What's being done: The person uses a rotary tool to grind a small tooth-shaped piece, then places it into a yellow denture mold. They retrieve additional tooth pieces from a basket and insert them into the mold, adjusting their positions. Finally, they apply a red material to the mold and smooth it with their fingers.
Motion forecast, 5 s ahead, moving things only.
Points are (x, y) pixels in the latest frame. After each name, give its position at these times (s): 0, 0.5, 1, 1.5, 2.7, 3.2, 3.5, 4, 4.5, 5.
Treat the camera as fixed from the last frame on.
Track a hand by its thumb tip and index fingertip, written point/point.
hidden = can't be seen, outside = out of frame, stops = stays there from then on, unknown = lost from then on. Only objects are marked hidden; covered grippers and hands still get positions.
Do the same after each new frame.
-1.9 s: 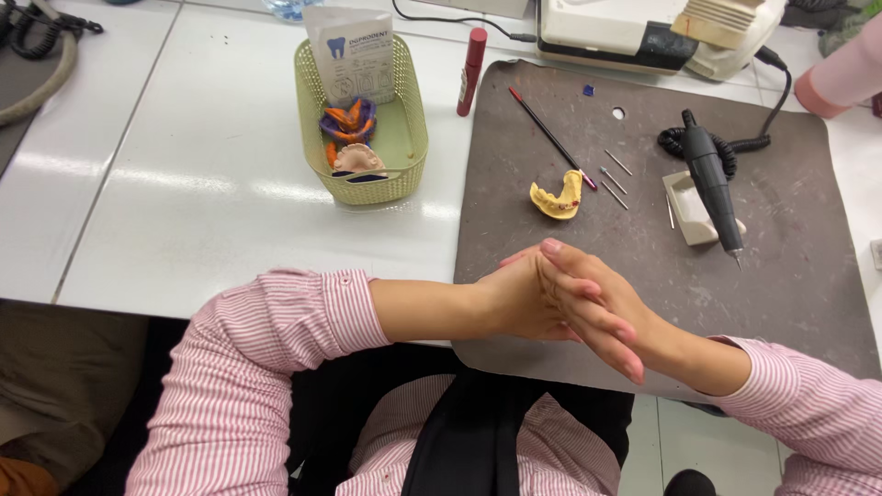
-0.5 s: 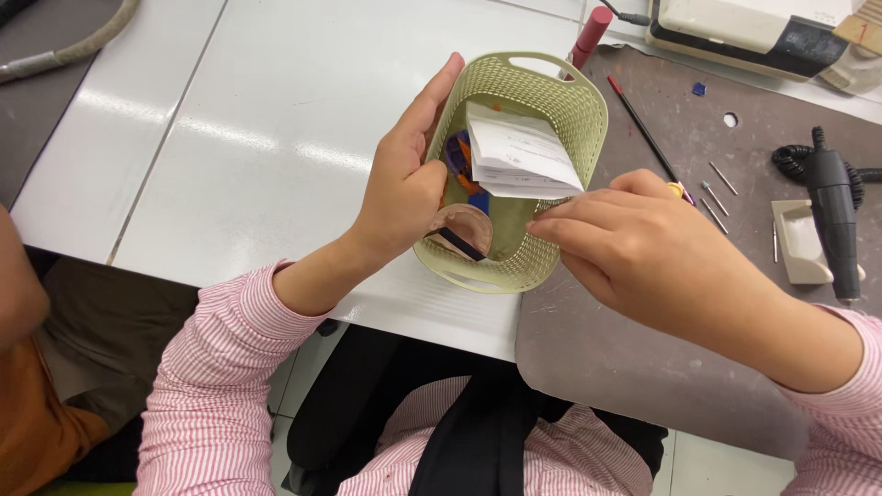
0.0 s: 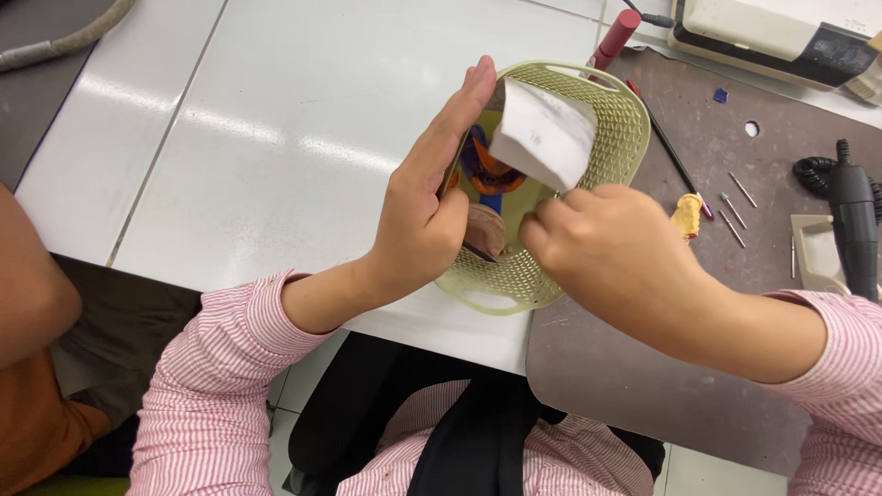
green plastic basket: (540, 186) (534, 178) (509, 158) (489, 156) (480, 145) stops
yellow denture mold: (686, 216) (686, 216) (686, 216) (686, 216) (686, 216) (686, 216) (686, 216) (686, 216) (686, 216) (631, 238)
small tooth piece: hidden hidden hidden hidden (701, 270) (685, 268) (676, 268) (677, 267) (718, 250) (700, 249)
left hand: (444, 190)/(483, 90) (441, 184)/(474, 78) (434, 166)/(454, 52) (426, 152)/(434, 49) (691, 274)/(701, 264) (679, 272)/(686, 279) (673, 269)/(682, 279) (671, 266)/(682, 276) (692, 279)/(717, 216) (663, 264)/(674, 233)
right hand: (569, 247)/(556, 242) (537, 252)/(544, 254) (515, 243)/(533, 235) (498, 221)/(514, 213) (740, 284)/(742, 245) (729, 279)/(730, 259) (721, 275)/(708, 258) (728, 269)/(703, 259) (741, 257)/(742, 236) (727, 260)/(726, 243)

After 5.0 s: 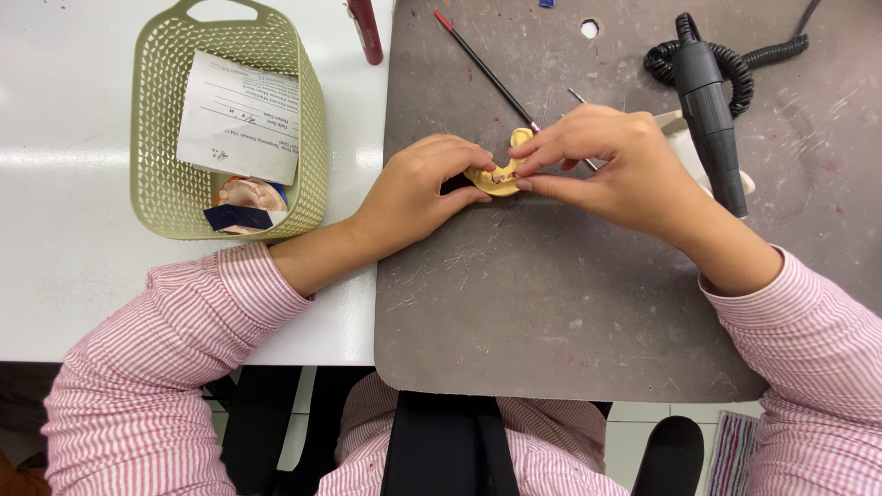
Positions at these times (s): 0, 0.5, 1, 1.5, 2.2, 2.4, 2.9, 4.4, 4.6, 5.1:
small tooth piece: (514, 175) (499, 174) (502, 174) (501, 173) (495, 172) (495, 172) (495, 172) (495, 172) (495, 172) hidden
left hand: (487, 200)/(488, 163) (485, 197)/(489, 164) (486, 197)/(491, 160) (484, 195)/(490, 159) (483, 188)/(489, 154) (484, 189)/(489, 152) (484, 190)/(489, 155) (485, 199)/(493, 160) (483, 200)/(499, 150) (546, 345)/(524, 322)
right hand: (532, 181)/(524, 164) (518, 180)/(512, 163) (520, 177)/(516, 164) (520, 177)/(515, 165) (515, 191)/(512, 150) (516, 191)/(515, 147) (516, 193)/(512, 145) (561, 127)/(583, 116) (573, 116)/(591, 113) outside

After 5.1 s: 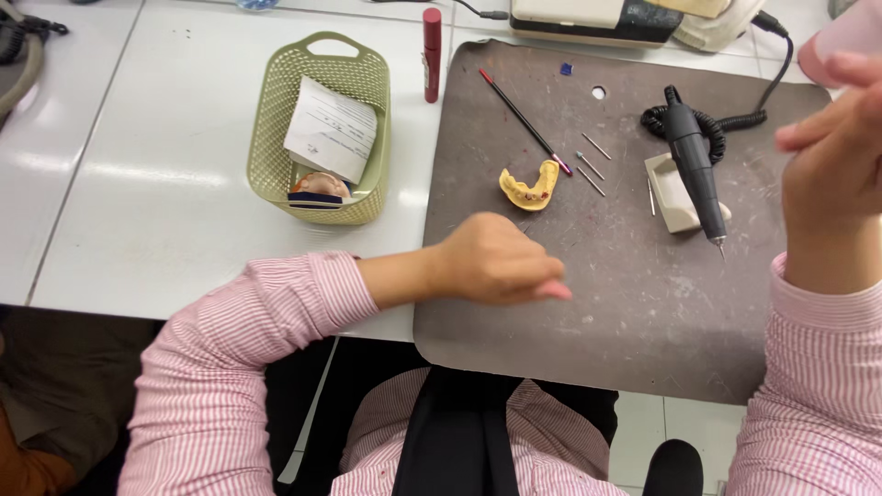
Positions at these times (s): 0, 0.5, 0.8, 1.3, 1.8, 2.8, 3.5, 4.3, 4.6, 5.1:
green plastic basket: (320, 130) (320, 130) (320, 130) (337, 130) (297, 113) (306, 103) (318, 102) (320, 99) (319, 92) (321, 91)
folded white paper slip: (331, 130) (331, 130) (341, 144) (409, 163) (371, 73) (348, 87) stops
pale pink dental cast: (320, 187) (320, 187) (320, 187) (320, 187) (320, 187) (325, 183) hidden hidden hidden (347, 158)
left hand: (567, 296)/(549, 277) outside/(633, 487) (401, 274)/(380, 275) (301, 138)/(293, 68) (261, 138)/(232, 37) (261, 136)/(239, 32) (267, 127)/(245, 27) (269, 131)/(247, 30) (266, 130)/(240, 26) (272, 110)/(246, 26)

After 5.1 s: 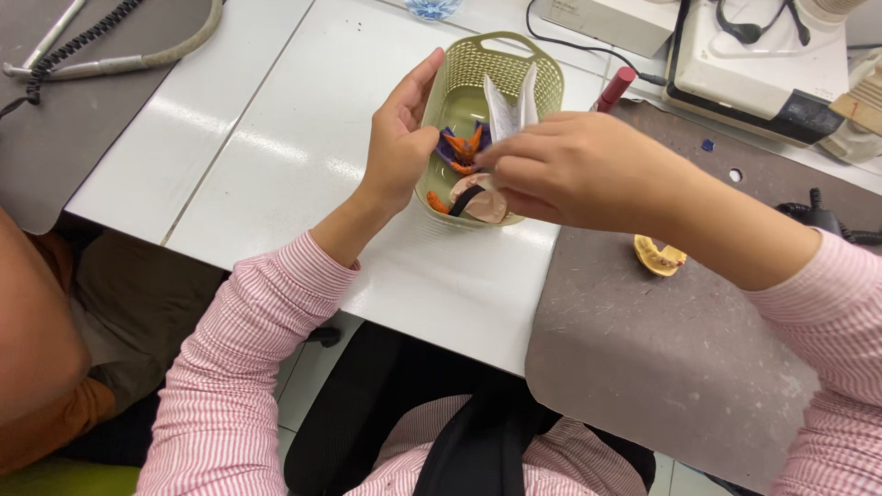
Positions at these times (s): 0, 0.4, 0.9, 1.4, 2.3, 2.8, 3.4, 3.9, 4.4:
small tooth piece: hidden (715, 256) (717, 270) (723, 278) (694, 274) stops
left hand: (436, 135)/(442, 56) (411, 115)/(406, 51) (614, 284)/(656, 262) (665, 288)/(667, 261) (674, 288)/(701, 228) (667, 286)/(698, 222) (672, 272)/(683, 256) (677, 273)/(679, 264) (675, 271)/(675, 263)
right hand: (510, 201)/(509, 186) (728, 267)/(724, 248) (738, 282)/(730, 263) (737, 291)/(729, 273) (708, 286)/(707, 268) (713, 284)/(709, 265) (705, 286)/(709, 263) stops

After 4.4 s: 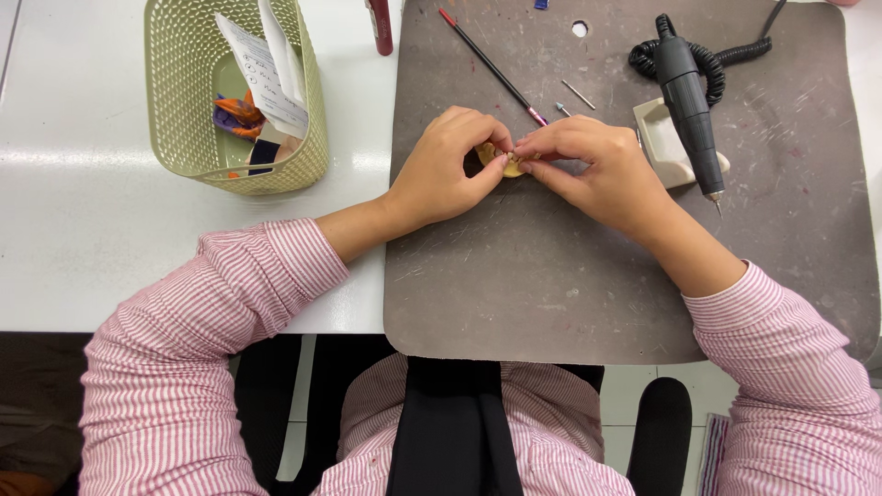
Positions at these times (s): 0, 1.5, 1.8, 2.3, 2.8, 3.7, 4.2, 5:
right hand: (530, 166)/(521, 146) (536, 156)/(535, 127) (538, 151)/(532, 129) (536, 151)/(532, 130) (535, 155)/(529, 130) (531, 162)/(526, 141) stops

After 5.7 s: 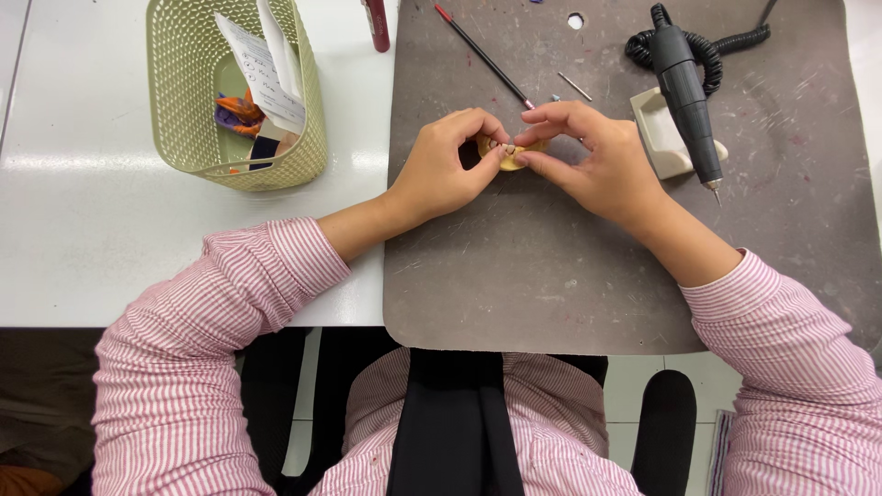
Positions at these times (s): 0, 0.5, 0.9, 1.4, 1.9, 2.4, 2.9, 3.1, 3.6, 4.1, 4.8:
yellow denture mold: (507, 154) (511, 157) (583, 136) (632, 137) (599, 144) (569, 154) (564, 160) (564, 161) (563, 150) (548, 140) (525, 147)
small tooth piece: (515, 150) (619, 126) stops
left hand: (502, 152)/(498, 146) (504, 151)/(503, 144) (565, 193)/(582, 109) (606, 192)/outside (571, 197)/outside (560, 201)/outside (556, 199)/(594, 5) (557, 195)/(603, 5) (555, 189)/(598, 35) (529, 151)/(537, 130) (511, 157)/(517, 142)
right hand: (523, 159)/(530, 113) (528, 167)/(528, 125) (603, 167)/(650, 79) (638, 187)/(726, 82) (612, 194)/(680, 99) (583, 201)/(600, 142) (576, 199)/(596, 160) (574, 201)/(595, 164) (579, 199)/(627, 115) (560, 165)/(577, 111) (539, 167)/(539, 131)

